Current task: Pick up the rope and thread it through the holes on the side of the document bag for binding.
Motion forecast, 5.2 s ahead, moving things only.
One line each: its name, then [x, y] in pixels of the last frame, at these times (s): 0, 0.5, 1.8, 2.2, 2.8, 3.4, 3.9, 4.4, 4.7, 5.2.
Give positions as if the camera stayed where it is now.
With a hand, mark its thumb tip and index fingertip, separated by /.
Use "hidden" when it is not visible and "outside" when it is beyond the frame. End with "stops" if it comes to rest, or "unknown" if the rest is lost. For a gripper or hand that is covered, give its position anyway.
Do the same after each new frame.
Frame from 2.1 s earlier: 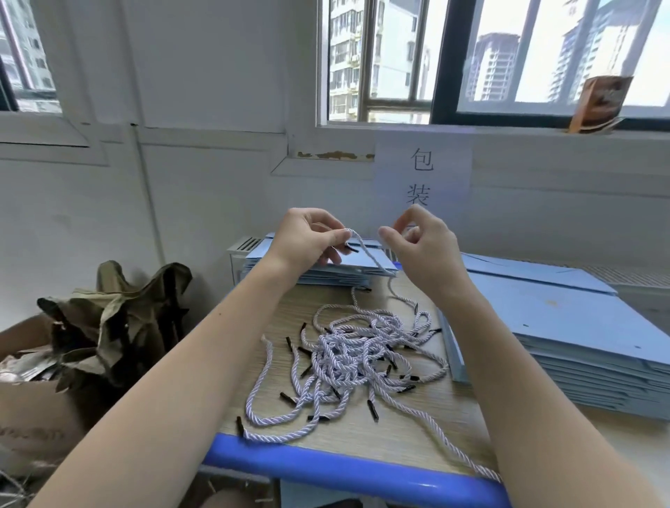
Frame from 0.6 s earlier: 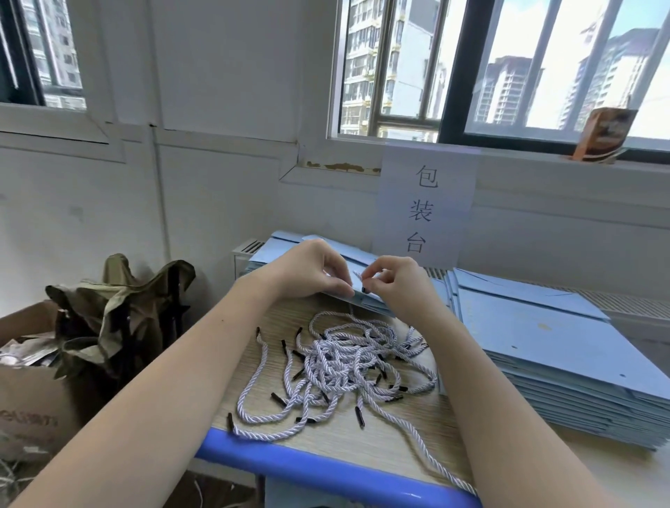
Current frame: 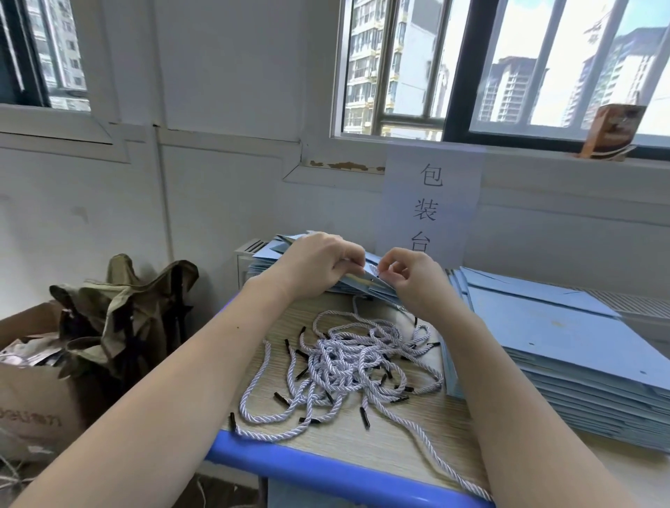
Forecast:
light blue paper document bag: [366, 270] [372, 272] [346, 232] [351, 248] [353, 243] [347, 164] [366, 227] [350, 208] [356, 218] [355, 214]
white twisted rope with black tips: [408, 317] [407, 312] [392, 300] [394, 303] [364, 256] [362, 239] [385, 285] [364, 299] [370, 302] [366, 307]
left hand: [361, 267]/[357, 273] [368, 262]/[364, 267] [365, 254]/[368, 253] [335, 267]/[331, 266] [324, 230]/[320, 238] [326, 191]/[331, 172] [370, 242]/[361, 206] [362, 235]/[346, 195] [360, 241]/[355, 201] [350, 232]/[351, 198]
right hand: [382, 270]/[378, 275] [380, 266]/[377, 271] [372, 265]/[370, 255] [378, 270]/[375, 258] [370, 256]/[375, 231] [388, 230]/[390, 218] [386, 259]/[379, 251] [382, 253]/[380, 242] [383, 246]/[380, 245] [374, 249]/[375, 245]

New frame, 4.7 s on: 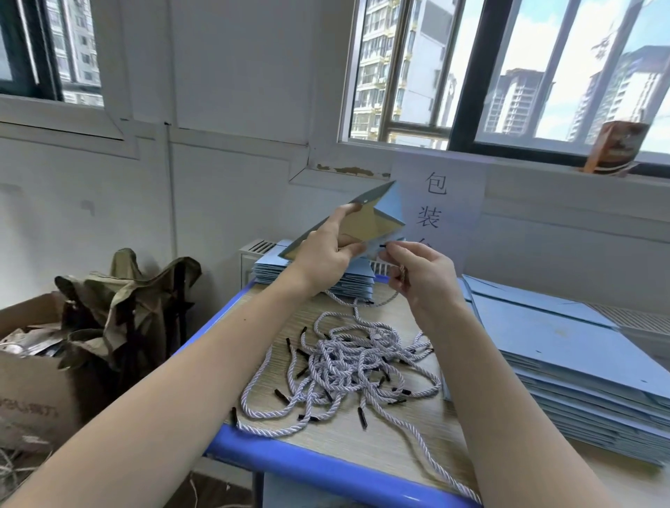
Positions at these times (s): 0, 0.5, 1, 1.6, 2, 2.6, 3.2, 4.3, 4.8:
light blue paper document bag: [361, 222] [360, 218] [362, 222] [367, 222] [376, 233] [374, 232] [368, 246] [371, 262] [364, 262]
white twisted rope with black tips: [372, 305] [368, 310] [371, 307] [373, 306] [377, 305] [373, 263] [371, 227] [373, 282] [362, 281]
left hand: [364, 244]/[361, 206] [354, 235]/[357, 202] [360, 242]/[367, 209] [354, 240]/[366, 210] [365, 242]/[372, 222] [363, 247]/[369, 246] [351, 214]/[353, 219] [347, 260]/[346, 265] [333, 252]/[341, 259]
right hand: [386, 251]/[384, 249] [378, 253]/[378, 249] [379, 248]/[376, 251] [378, 251]/[373, 254] [376, 252]/[376, 262] [383, 251]/[370, 262] [398, 252]/[383, 271] [396, 265]/[406, 260] [399, 269]/[405, 265]

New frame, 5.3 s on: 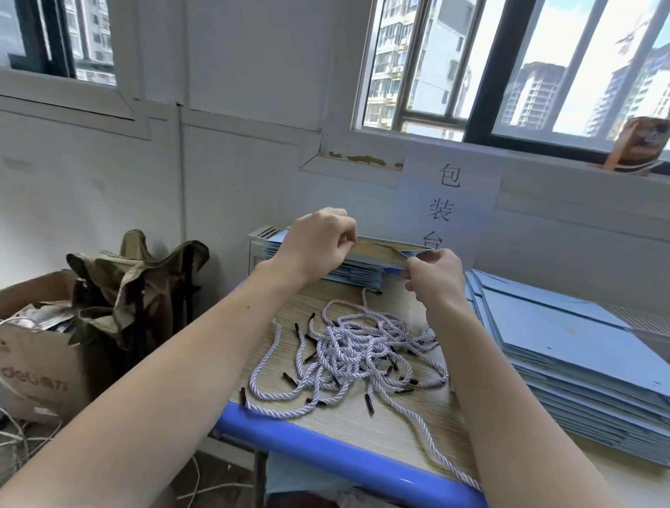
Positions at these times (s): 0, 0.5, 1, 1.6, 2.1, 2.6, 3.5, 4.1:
light blue paper document bag: [375, 252] [369, 253] [367, 254] [369, 254] [375, 254] [379, 255] [382, 257] [388, 259]
white twisted rope with black tips: [347, 244] [329, 249] [329, 254] [338, 257] [351, 246] [359, 247] [374, 239] [374, 261]
left hand: [350, 239]/[350, 244] [326, 235]/[337, 243] [324, 256]/[336, 245] [337, 253]/[338, 255] [343, 237]/[348, 244] [349, 241]/[353, 245] [352, 239]/[369, 240] [369, 261]/[373, 261]
right hand: [409, 262]/[416, 256] [411, 263]/[416, 258] [411, 266]/[417, 259] [411, 267]/[417, 259] [412, 271]/[418, 265] [411, 269]/[415, 262] [412, 272]/[404, 262] [407, 271]/[402, 264]

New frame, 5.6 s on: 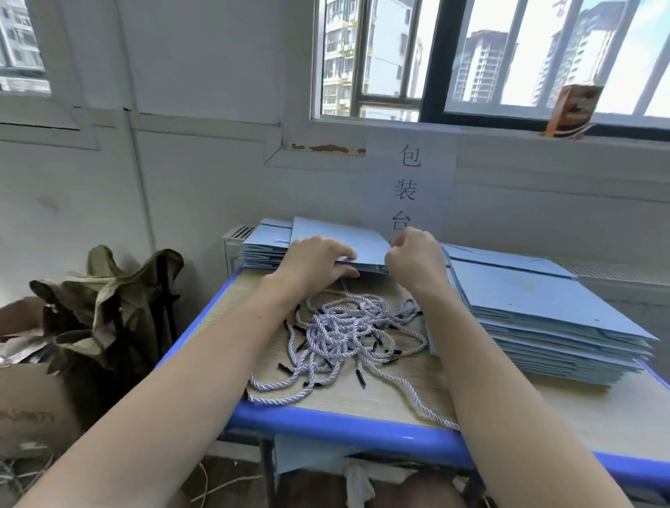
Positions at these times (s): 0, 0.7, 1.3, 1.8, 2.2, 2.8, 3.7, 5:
light blue paper document bag: [351, 241] [341, 239] [344, 233] [350, 242] [348, 234] [351, 243] [349, 241] [339, 226]
white twisted rope with black tips: [400, 283] [350, 262] [363, 257] [365, 236] [384, 225] [390, 280] [387, 291] [388, 289]
left hand: [359, 268]/[355, 251] [349, 256]/[336, 255] [366, 253]/[354, 246] [358, 247]/[344, 254] [366, 257]/[356, 256] [358, 276]/[349, 265] [360, 263]/[351, 264] [359, 253]/[358, 253]
right hand: [397, 252]/[394, 247] [370, 241]/[371, 245] [375, 241]/[377, 236] [379, 227]/[390, 239] [372, 232]/[371, 240] [383, 237]/[382, 242] [382, 260]/[368, 263] [385, 246]/[370, 239]

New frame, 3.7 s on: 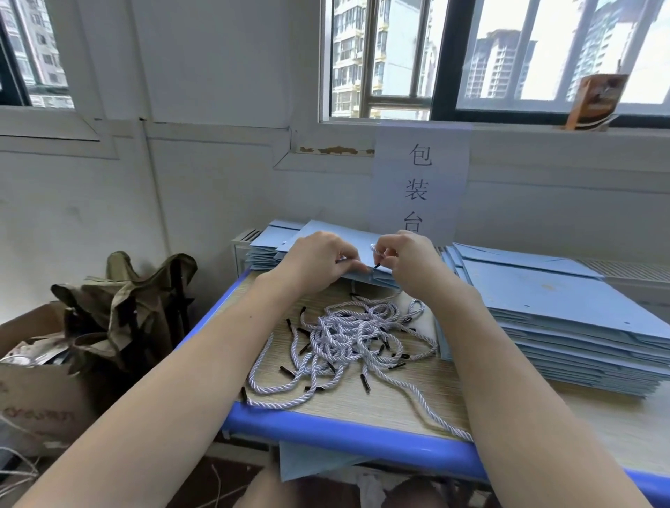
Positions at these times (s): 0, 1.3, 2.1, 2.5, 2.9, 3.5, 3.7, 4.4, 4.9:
light blue paper document bag: [356, 242] [346, 227] [358, 240] [356, 243] [369, 247] [365, 244] [357, 242] stops
white twisted rope with black tips: [397, 293] [397, 291] [399, 291] [409, 289] [406, 280] [371, 219] [367, 213] [366, 277] [367, 272]
left hand: [367, 264]/[358, 265] [366, 254]/[365, 254] [338, 247]/[330, 254] [321, 233]/[309, 253] [362, 233]/[349, 252] [354, 223]/[354, 245] [350, 216]/[357, 230] [354, 229]/[360, 236] [332, 248]/[337, 241]
right hand: [391, 261]/[376, 264] [393, 246]/[378, 240] [395, 242]/[386, 243] [393, 245]/[394, 248] [400, 250]/[401, 252] [377, 242]/[388, 238] [353, 257]/[360, 256] [366, 258]/[365, 253] [359, 286]/[365, 294]

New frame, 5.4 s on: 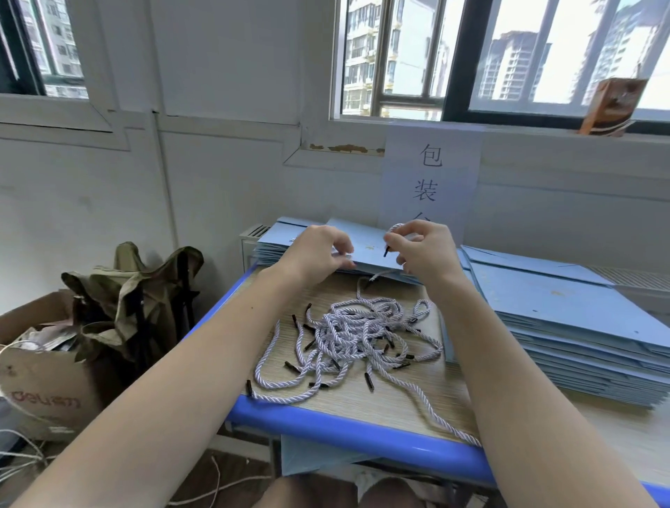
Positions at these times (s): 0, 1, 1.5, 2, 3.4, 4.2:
light blue paper document bag: [366, 245] [350, 237] [342, 237] [341, 235] [349, 232] [356, 237]
white twisted rope with black tips: [396, 228] [366, 233] [359, 233] [357, 233] [352, 240] [356, 239]
left hand: [354, 262]/[350, 253] [345, 275]/[332, 249] [349, 270]/[334, 250] [356, 263]/[334, 254] [344, 240]/[348, 246] [343, 239]/[342, 251]
right hand: [387, 236]/[389, 240] [358, 248]/[357, 247] [354, 249]/[351, 246] [353, 249]/[348, 246] [379, 261]/[355, 243] [358, 253]/[358, 250]

